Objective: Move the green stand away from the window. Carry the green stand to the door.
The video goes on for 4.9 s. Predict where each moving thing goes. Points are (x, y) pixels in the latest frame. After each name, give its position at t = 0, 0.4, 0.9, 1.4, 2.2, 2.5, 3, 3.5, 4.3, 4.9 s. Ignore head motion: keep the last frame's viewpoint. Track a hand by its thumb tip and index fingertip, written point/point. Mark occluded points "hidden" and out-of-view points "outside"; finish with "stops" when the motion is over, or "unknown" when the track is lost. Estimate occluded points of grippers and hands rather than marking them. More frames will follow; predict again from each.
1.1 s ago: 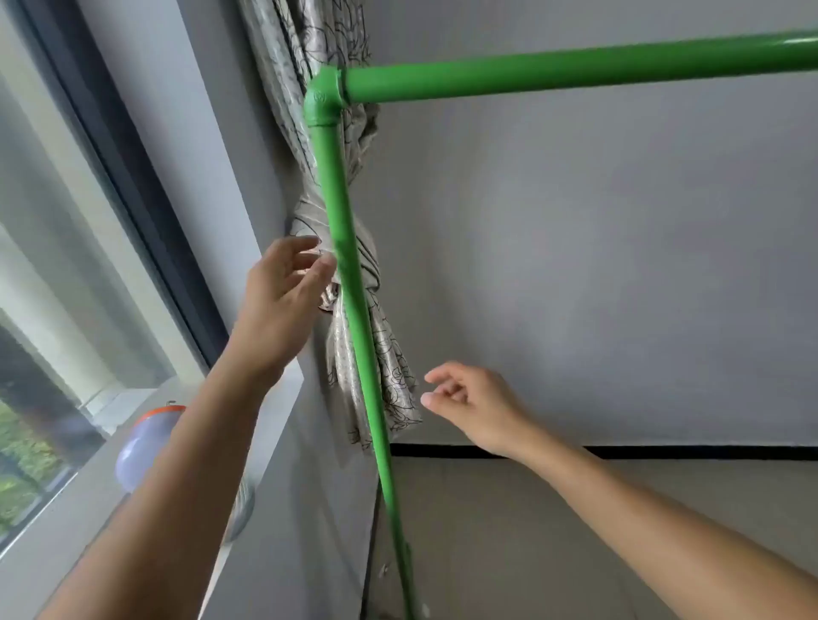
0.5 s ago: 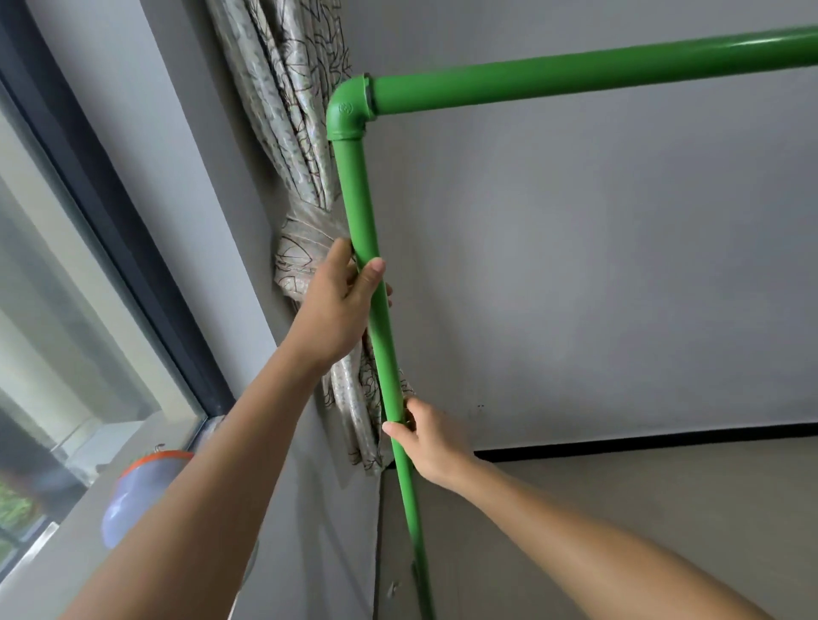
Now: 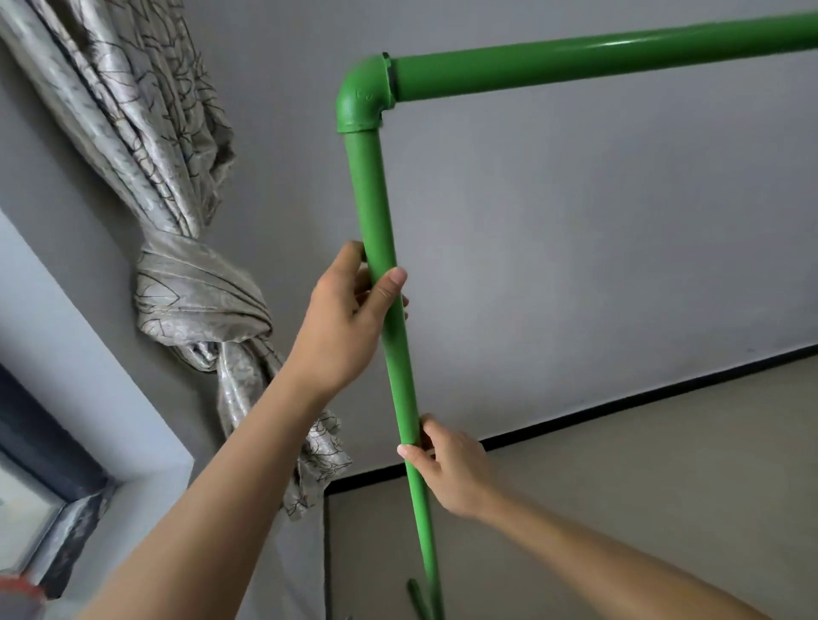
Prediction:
green pipe stand: (397, 358) (549, 315) (681, 300) outside outside outside outside outside (774, 175) outside
left hand: (399, 268)/(382, 279) (580, 224)/(556, 233) (754, 207)/(735, 202) outside outside outside outside outside (805, 122)/(795, 128) outside
right hand: (398, 441)/(409, 439) (523, 399)/(524, 412) (646, 368)/(641, 373) (793, 347)/(791, 364) outside outside outside (801, 232)/(807, 239) (743, 215)/(749, 222) outside

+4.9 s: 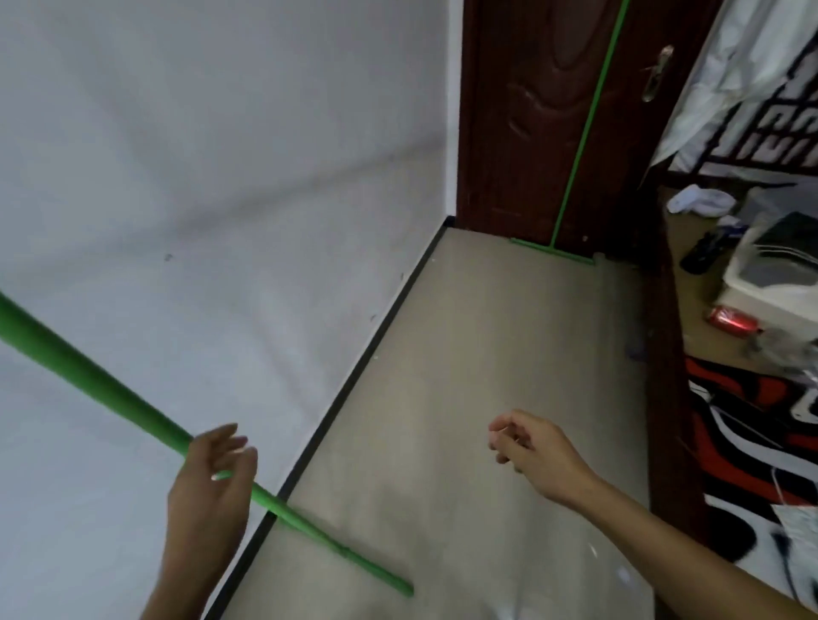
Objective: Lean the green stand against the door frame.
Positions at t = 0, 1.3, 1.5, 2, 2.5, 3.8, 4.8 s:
green pipe stand: (153, 422) (153, 422) (153, 422) (153, 422) (153, 422) (541, 8) (492, 15)
left hand: (258, 450)/(248, 431) (558, 189)/(562, 188) (570, 156)/(575, 154) (556, 118)/(558, 119) (578, 46)/(580, 46) outside outside
right hand: (492, 436)/(490, 438) (695, 220)/(693, 216) (688, 172)/(686, 168) (647, 121)/(646, 120) (625, 55)/(624, 52) (535, 34)/(535, 34) (488, 36)/(487, 38)

